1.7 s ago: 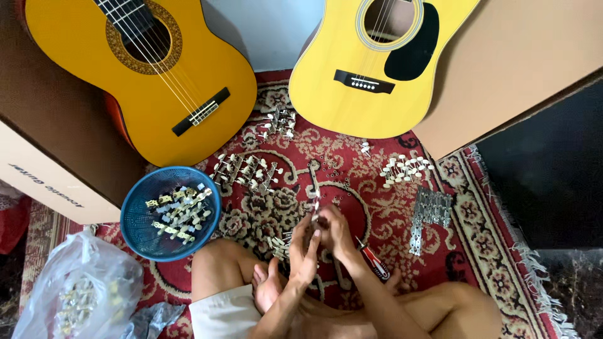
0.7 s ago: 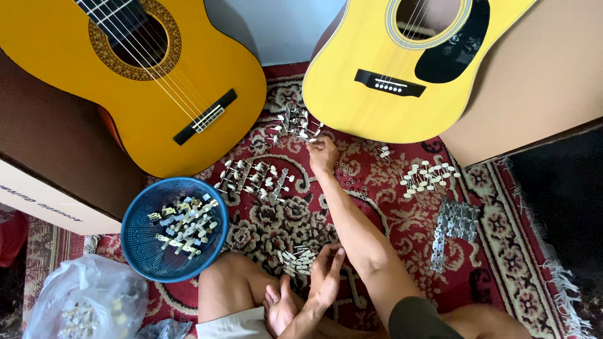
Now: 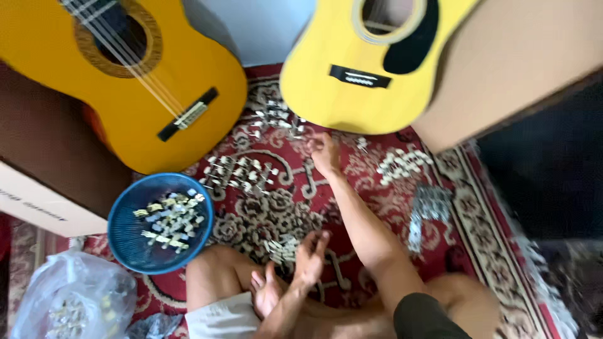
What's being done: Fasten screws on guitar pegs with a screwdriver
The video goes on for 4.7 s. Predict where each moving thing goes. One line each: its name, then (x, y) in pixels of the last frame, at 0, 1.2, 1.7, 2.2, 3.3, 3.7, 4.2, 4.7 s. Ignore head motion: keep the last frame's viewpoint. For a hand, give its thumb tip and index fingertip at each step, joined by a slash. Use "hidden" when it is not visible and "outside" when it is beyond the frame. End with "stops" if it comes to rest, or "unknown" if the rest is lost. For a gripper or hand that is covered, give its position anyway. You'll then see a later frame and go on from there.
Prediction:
metal tuner base plate: (416, 234) (424, 237) (373, 259) (293, 240) (299, 239) (306, 230) (311, 229) (314, 228)
tuning key with white knob: hidden hidden hidden hidden hidden (430, 162) (418, 152) (406, 142)
left hand: (326, 234)/(329, 237) (318, 245)/(318, 242) (343, 257)/(342, 255) (293, 230)/(300, 226) (295, 230)/(299, 229) (302, 230)/(304, 224) (308, 231)/(311, 227) (313, 226)/(316, 230)
right hand: (312, 145)/(311, 138) (420, 234)/(422, 234) (375, 250)/(378, 239) (349, 232)/(349, 227) (377, 185)/(378, 184) (402, 176)/(406, 173) (402, 153)/(404, 153) (400, 142)/(402, 140)

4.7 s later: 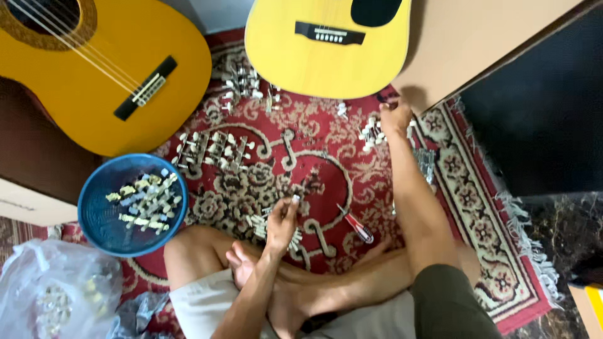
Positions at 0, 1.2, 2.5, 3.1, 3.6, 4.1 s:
metal tuner base plate: (293, 202) (308, 220) stops
tuning key with white knob: (388, 105) (332, 225) (321, 229) (319, 228) (319, 228) hidden
left hand: (293, 200)/(297, 204) (314, 230)/(309, 216) (307, 224)/(316, 219) (309, 221)/(317, 227) stops
right hand: (381, 106)/(384, 104) (328, 222)/(326, 217) (319, 226)/(320, 226) (317, 229)/(321, 227) (318, 228)/(322, 230) (316, 220)/(317, 231)

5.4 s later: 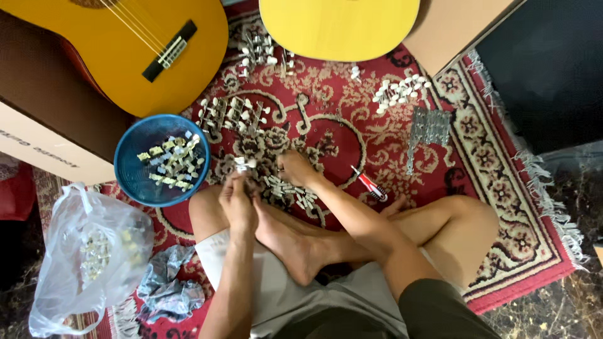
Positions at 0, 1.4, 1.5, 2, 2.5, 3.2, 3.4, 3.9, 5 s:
metal tuner base plate: (239, 169) (326, 175) (325, 175) (311, 173) (309, 166) (307, 166) (306, 168) (318, 171) (323, 171)
tuning key with white knob: (251, 163) (335, 172) (334, 172) (320, 165) (317, 160) (315, 160) (315, 162) (327, 167) (334, 169)
left hand: (243, 174)/(248, 175) (329, 176)/(328, 172) (330, 177)/(327, 171) (313, 170)/(311, 165) (310, 166)/(309, 161) (307, 167)/(306, 161) (306, 169)/(305, 161) (319, 172)/(318, 161) (323, 175)/(322, 164)
right hand: (280, 175)/(282, 172) (330, 173)/(331, 169) (329, 174)/(329, 170) (351, 133)/(352, 128) (336, 108)/(337, 104) (348, 161)/(348, 157) (349, 159)/(349, 155) (325, 173)/(324, 169) (323, 171)/(329, 163)

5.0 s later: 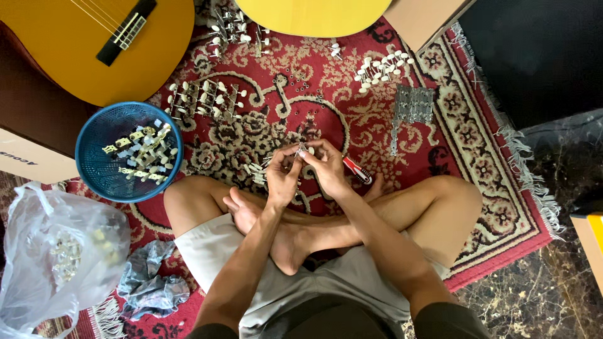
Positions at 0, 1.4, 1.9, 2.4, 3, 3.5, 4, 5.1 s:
red-handled screwdriver: (355, 169) hidden hidden hidden hidden hidden hidden (331, 157)
tuning key with white knob: (310, 151) (297, 145) (305, 150) hidden hidden hidden hidden (301, 145)
right hand: (299, 154)/(305, 144) (326, 144)/(329, 142) (310, 150)/(309, 146) (305, 153)/(303, 150) (306, 156)/(309, 145) (305, 154)/(307, 145) (306, 153)/(309, 145) (332, 166)/(331, 156)

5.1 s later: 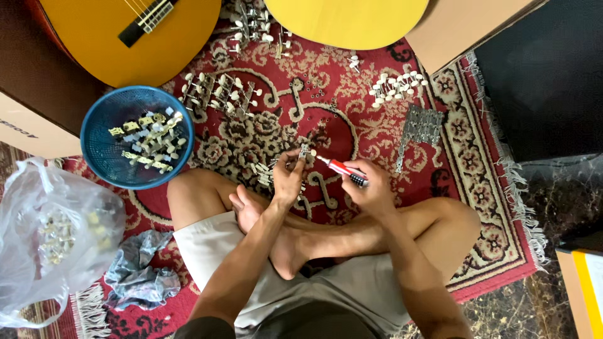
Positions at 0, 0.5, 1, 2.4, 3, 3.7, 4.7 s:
red-handled screwdriver: (342, 169) (330, 170) stops
right hand: (343, 178)/(343, 167) (331, 175)/(330, 164) (328, 175)/(328, 164) (327, 181)/(334, 170) (324, 179)/(331, 171) (327, 180)/(332, 170) (328, 182)/(335, 173)

